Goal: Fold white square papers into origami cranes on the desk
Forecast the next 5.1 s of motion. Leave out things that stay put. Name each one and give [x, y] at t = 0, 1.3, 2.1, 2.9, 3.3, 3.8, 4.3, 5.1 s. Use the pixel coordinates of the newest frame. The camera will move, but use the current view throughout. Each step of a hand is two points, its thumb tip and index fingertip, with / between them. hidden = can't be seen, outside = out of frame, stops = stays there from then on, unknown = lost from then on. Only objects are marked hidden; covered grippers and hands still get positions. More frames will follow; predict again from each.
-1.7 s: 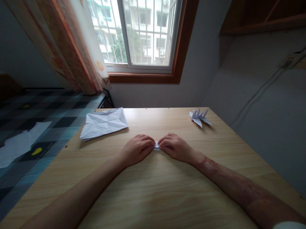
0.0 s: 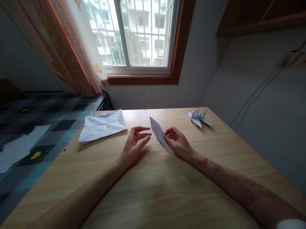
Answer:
white folded paper crane: [161, 135] [157, 144] [157, 145] [158, 142] [158, 144] [158, 146] [159, 148] [152, 139]
left hand: [150, 137]/[146, 131] [158, 144]/[157, 143] [156, 142]/[154, 141] [159, 146]/[155, 141] [158, 146]/[157, 139] [157, 142]/[156, 143] [158, 143]/[157, 143] [151, 136]/[152, 139]
right hand: [162, 138]/[165, 136] [156, 147]/[157, 145] [159, 144]/[158, 139] [162, 143]/[156, 142] [159, 145]/[157, 138] [158, 145]/[159, 142] [158, 145]/[160, 147] [157, 150]/[156, 138]

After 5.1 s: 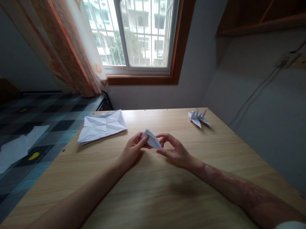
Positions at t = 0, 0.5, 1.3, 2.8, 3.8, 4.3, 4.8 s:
white folded paper crane: [152, 139] [151, 139] [150, 140] [154, 140] [155, 142] [155, 144] [156, 145]
left hand: [150, 137]/[152, 139] [149, 138]/[150, 139] [151, 140]/[151, 140] [154, 144]/[154, 144] [155, 150]/[158, 147] [155, 150]/[156, 139] [155, 149]/[159, 145]
right hand: [157, 151]/[156, 139] [158, 151]/[156, 145] [160, 145]/[161, 146] [164, 140]/[167, 137] [165, 139]/[165, 141] [166, 141]/[164, 142] [165, 142]/[165, 137]

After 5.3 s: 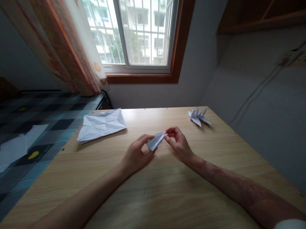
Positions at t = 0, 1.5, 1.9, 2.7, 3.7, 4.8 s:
white folded paper crane: [155, 142] [155, 150] [156, 153] [156, 152] [155, 149] [153, 150]
left hand: [154, 148]/[157, 140] [152, 150]/[151, 151] [156, 150]/[154, 152] [155, 149]/[153, 151] [156, 147]/[156, 147] [156, 146]/[156, 148]
right hand: [164, 136]/[166, 132] [157, 147]/[158, 146] [159, 144]/[159, 144] [160, 143]/[160, 144] [158, 146]/[159, 145] [158, 144]/[161, 148]

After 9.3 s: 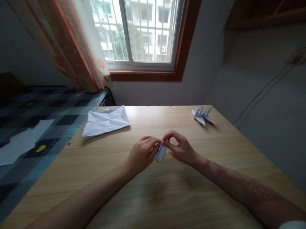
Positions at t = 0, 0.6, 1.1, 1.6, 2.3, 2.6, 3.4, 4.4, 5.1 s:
white folded paper crane: [161, 151] [160, 152] [159, 153] [160, 155] [160, 152] [161, 154] [163, 155] [162, 153] [163, 139]
right hand: [162, 143]/[163, 142] [161, 143]/[162, 141] [160, 146]/[161, 142] [161, 145]/[162, 142] [162, 143]/[163, 142] [161, 144]/[162, 143] [160, 148]/[161, 144] [162, 144]/[164, 141] [164, 140]/[167, 128]

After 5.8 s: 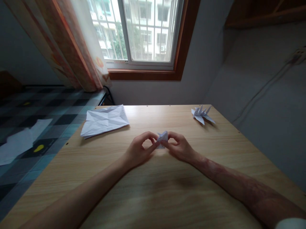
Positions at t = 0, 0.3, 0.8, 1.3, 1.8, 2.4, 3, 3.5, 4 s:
white folded paper crane: [162, 140] [161, 143] [160, 145] [162, 145] [161, 147] [161, 149] [160, 145] [159, 144] [162, 136]
right hand: [161, 143]/[161, 143] [160, 145]/[166, 148] [161, 148]/[166, 150] [161, 146]/[165, 149] [162, 148]/[166, 151] [160, 149]/[166, 151] [158, 147]/[160, 149] [159, 149]/[159, 148] [160, 144]/[161, 139]

